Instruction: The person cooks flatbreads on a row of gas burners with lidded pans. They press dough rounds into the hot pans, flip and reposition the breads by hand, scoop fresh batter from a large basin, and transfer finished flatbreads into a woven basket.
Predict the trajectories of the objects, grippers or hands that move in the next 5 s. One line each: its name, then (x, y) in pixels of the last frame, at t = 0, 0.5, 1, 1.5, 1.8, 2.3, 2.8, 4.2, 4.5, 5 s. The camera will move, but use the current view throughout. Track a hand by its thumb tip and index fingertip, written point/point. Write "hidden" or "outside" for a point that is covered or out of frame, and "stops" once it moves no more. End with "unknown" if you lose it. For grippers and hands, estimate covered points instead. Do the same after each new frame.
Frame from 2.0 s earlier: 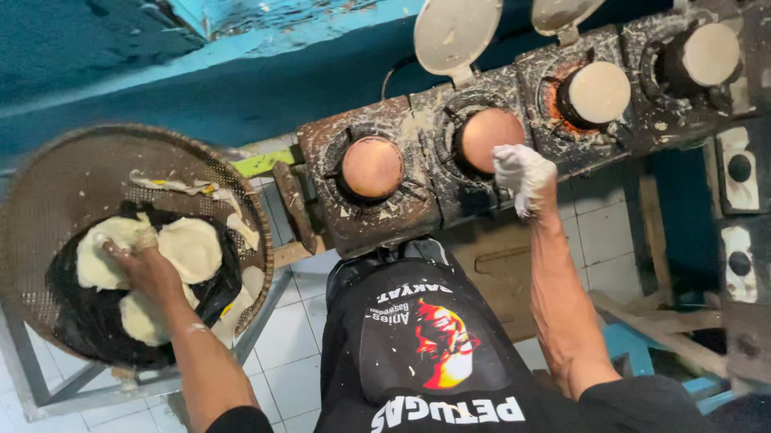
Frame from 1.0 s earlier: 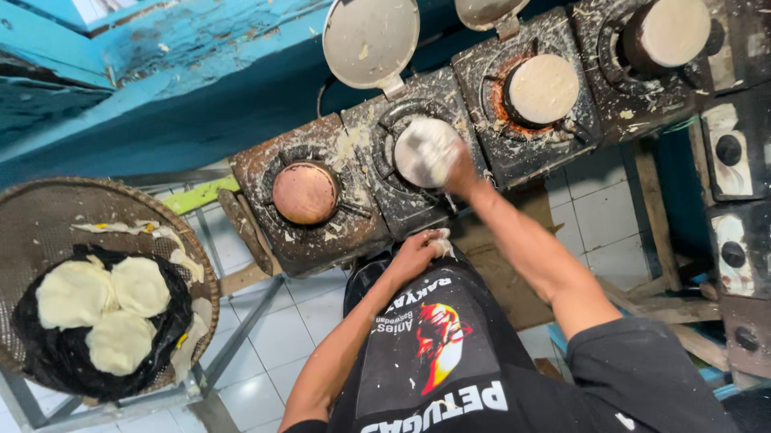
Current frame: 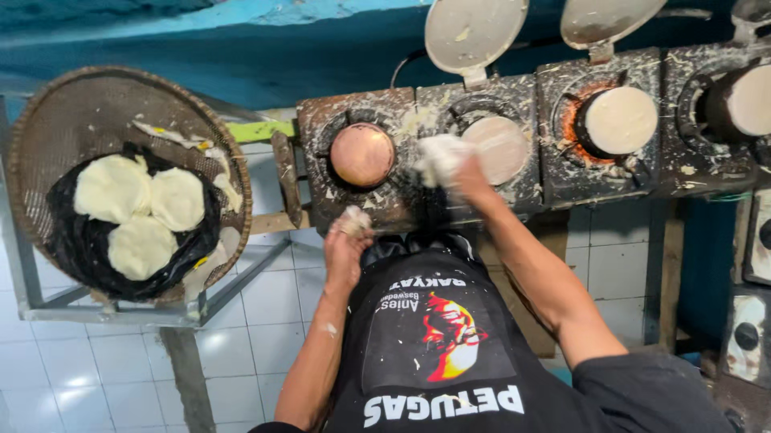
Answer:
sticky white dough lump: (441, 159) (364, 154) (371, 141) (406, 152) (418, 189) (422, 195) (490, 231) outside outside outside
left hand: (345, 222)/(355, 212) (281, 172)/(305, 165) (290, 162)/(317, 159) (280, 179)/(304, 175) (278, 193)/(304, 190) (298, 203)/(321, 200) (357, 237)/(370, 234) outside outside outside
right hand: (420, 163)/(420, 149) (357, 173)/(357, 150) (356, 148)/(362, 121) (408, 135)/(398, 128) (437, 165)/(415, 159) (447, 176)/(420, 171) (514, 213)/(480, 201) outside outside outside

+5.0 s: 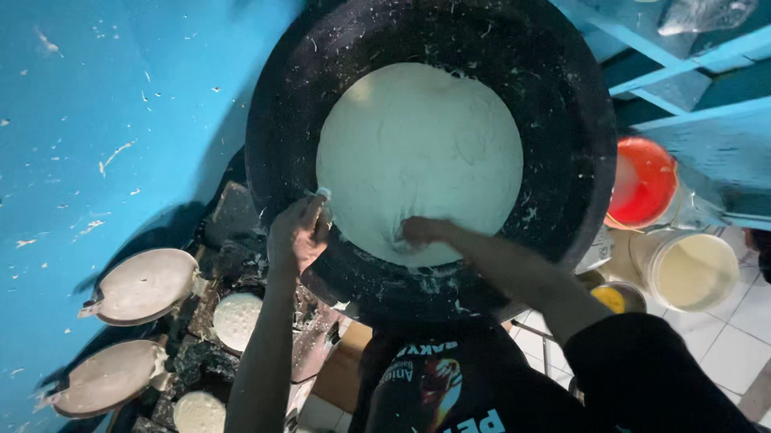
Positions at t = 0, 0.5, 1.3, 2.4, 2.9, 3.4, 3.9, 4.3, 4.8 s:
sticky white dough lump: (412, 219) (414, 191) (575, 129) (409, 217) (424, 190) (386, 285) (238, 306) (253, 289) (255, 296)
thin flatbreads gathered into a stack: (239, 321) (239, 321) (239, 321) (239, 321) (237, 324) (216, 327) (179, 431) (188, 426) (198, 412)
left hand: (322, 215)/(322, 197) (324, 216)/(321, 197) (329, 212)/(330, 194) (273, 285)/(224, 295) (281, 332)/(245, 321) (221, 330)/(214, 318) (200, 413)/(189, 408) (225, 422)/(216, 414) (232, 415)/(217, 404)
right hand: (400, 242)/(402, 239) (405, 219)/(410, 216) (652, 180)/(613, 138) (429, 223)/(409, 212) (440, 167)/(413, 175) (393, 265)/(368, 245) (233, 326)/(224, 318) (257, 312)/(256, 297) (263, 321)/(264, 305)

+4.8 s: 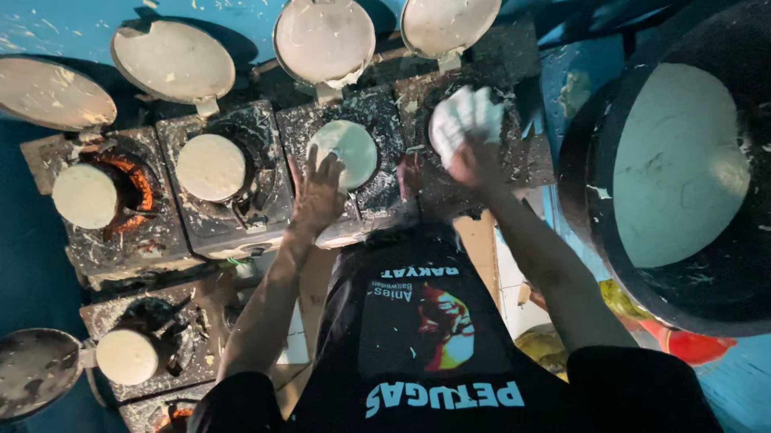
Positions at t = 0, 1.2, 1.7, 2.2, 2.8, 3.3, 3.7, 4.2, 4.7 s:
sticky white dough lump: (464, 123) (547, 71) (520, 150) (397, 152) (350, 149) (356, 145) (350, 157) (366, 140) (394, 125)
thin flatbreads gathered into a stack: (343, 153) (338, 150) (337, 150) (170, 110) (205, 164) (210, 161) (213, 161) (203, 162) (203, 161)
left hand: (340, 186)/(341, 164) (357, 190)/(341, 165) (351, 182)/(342, 161) (185, 148)/(182, 129) (239, 200)/(227, 175) (241, 174)/(219, 157) (259, 186)/(236, 168) (240, 171)/(223, 157) (249, 156)/(216, 153)
right hand: (446, 148)/(452, 137) (572, 49)/(540, 51) (544, 109)/(506, 115) (394, 147)/(380, 135) (341, 163)/(341, 139) (347, 154)/(355, 129) (341, 174)/(349, 148) (338, 151)/(352, 126) (397, 90)/(382, 95)

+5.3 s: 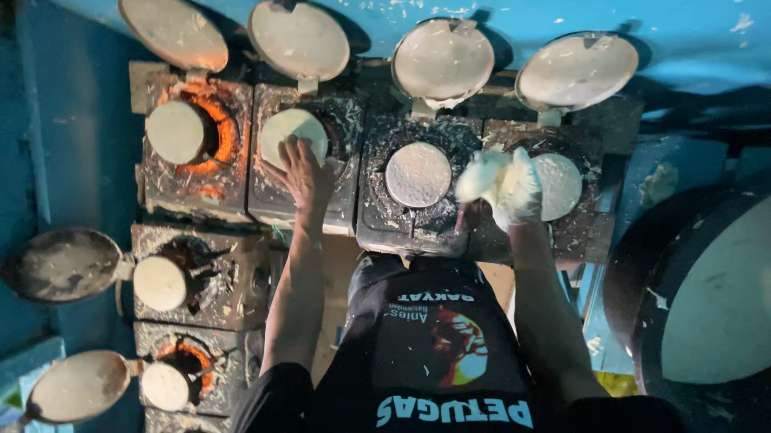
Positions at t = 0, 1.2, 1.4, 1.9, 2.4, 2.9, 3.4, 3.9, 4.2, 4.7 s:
sticky white dough lump: (496, 182) (298, 139) (313, 125) (320, 128) (312, 125) (341, 116) (317, 154) (314, 142) (255, 114) (165, 134)
thin flatbreads gathered into a stack: (294, 137) (143, 281) (155, 277) (163, 279) (162, 281) (136, 283) (136, 283) (136, 283) (136, 283) (155, 282)
left hand: (333, 157)/(304, 132) (171, 296)/(157, 284) (190, 300)/(174, 283) (187, 298)/(169, 279) (182, 294)/(159, 276) (179, 223)/(166, 206) (216, 127)/(165, 114) (76, 162)/(71, 153) (106, 277)/(83, 269) (190, 299)/(176, 292)
right hand: (524, 157)/(492, 147) (288, 166)/(289, 145) (303, 137)/(310, 116) (302, 133)/(317, 114) (281, 126)/(299, 108) (350, 78)/(339, 83) (326, 116)/(300, 135) (318, 119)/(304, 115) (236, 80)/(226, 93) (150, 160)/(160, 142)

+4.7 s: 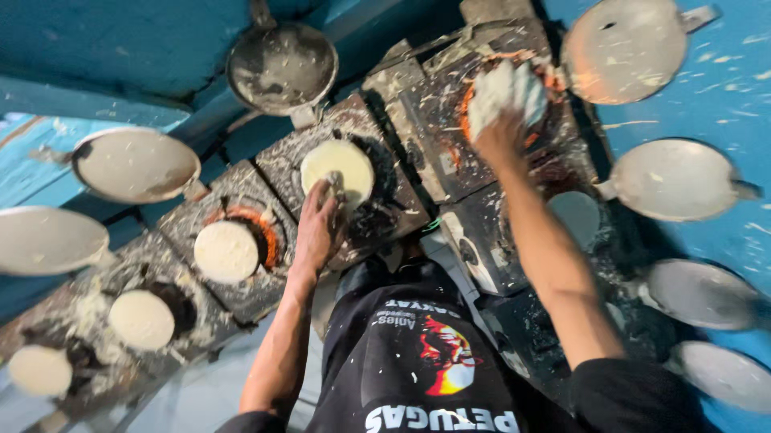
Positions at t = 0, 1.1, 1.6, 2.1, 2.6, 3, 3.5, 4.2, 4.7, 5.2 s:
sticky white dough lump: (505, 97) (522, 91) (626, 81) (589, 118) (552, 149) (368, 187) (339, 171) (335, 153) (331, 158) (335, 153)
thin flatbreads gathered into a stack: (336, 173) (337, 171) (337, 171) (339, 171) (315, 165) (190, 208) (212, 245) (212, 243) stops
left hand: (343, 216)/(340, 197) (346, 204)/(342, 179) (363, 181)/(336, 166) (384, 184)/(345, 166) (318, 178)/(313, 171) (217, 242)/(201, 227) (233, 273)/(219, 258) (246, 263)/(229, 247) (249, 258)/(231, 242) (258, 244)/(233, 239)
right hand: (468, 96)/(481, 86) (514, 64)/(521, 62) (661, 64)/(623, 56) (656, 88)/(605, 75) (595, 128)/(576, 110) (353, 198)/(341, 186) (330, 194)/(319, 170) (325, 166)/(318, 138) (318, 161)/(314, 133) (309, 159)/(311, 129)

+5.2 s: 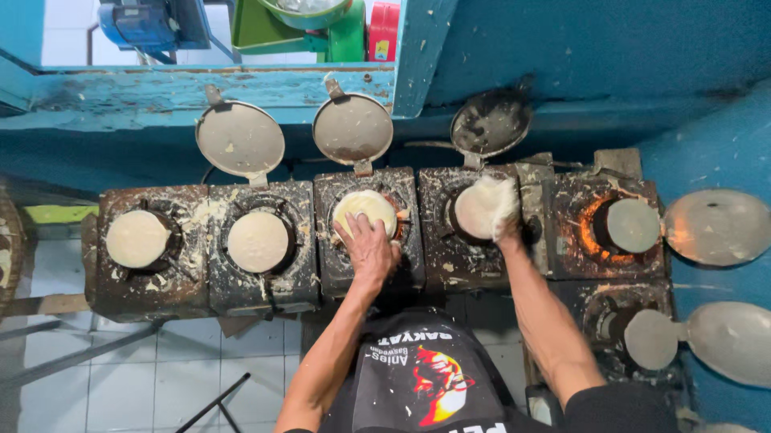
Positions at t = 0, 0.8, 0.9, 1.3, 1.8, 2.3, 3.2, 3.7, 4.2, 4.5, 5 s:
sticky white dough lump: (490, 203) (545, 226) (565, 228) (521, 248) (378, 222) (387, 217) (402, 211) (442, 202) (412, 263) (395, 291) (312, 294)
thin flatbreads gathered into a stack: (364, 215) (367, 222) (366, 222) (330, 209) (260, 238) (267, 242) (268, 242) (267, 240) (261, 234) (206, 221) (141, 236)
left hand: (392, 240)/(376, 226) (400, 249)/(376, 225) (396, 250)/(375, 228) (320, 213)/(316, 204) (266, 268)/(263, 251) (259, 282)/(267, 261) (268, 282)/(270, 259) (290, 267)/(274, 249) (276, 255)/(267, 251) (189, 228)/(188, 219) (151, 264)/(148, 251)
right hand: (471, 198)/(480, 180) (598, 209)/(559, 190) (616, 217)/(581, 194) (543, 231)/(523, 216) (361, 230)/(356, 218) (380, 230)/(389, 230) (384, 198)/(395, 189) (462, 176)/(436, 166) (425, 234)/(390, 242) (406, 264)/(382, 256) (314, 271)/(302, 263)

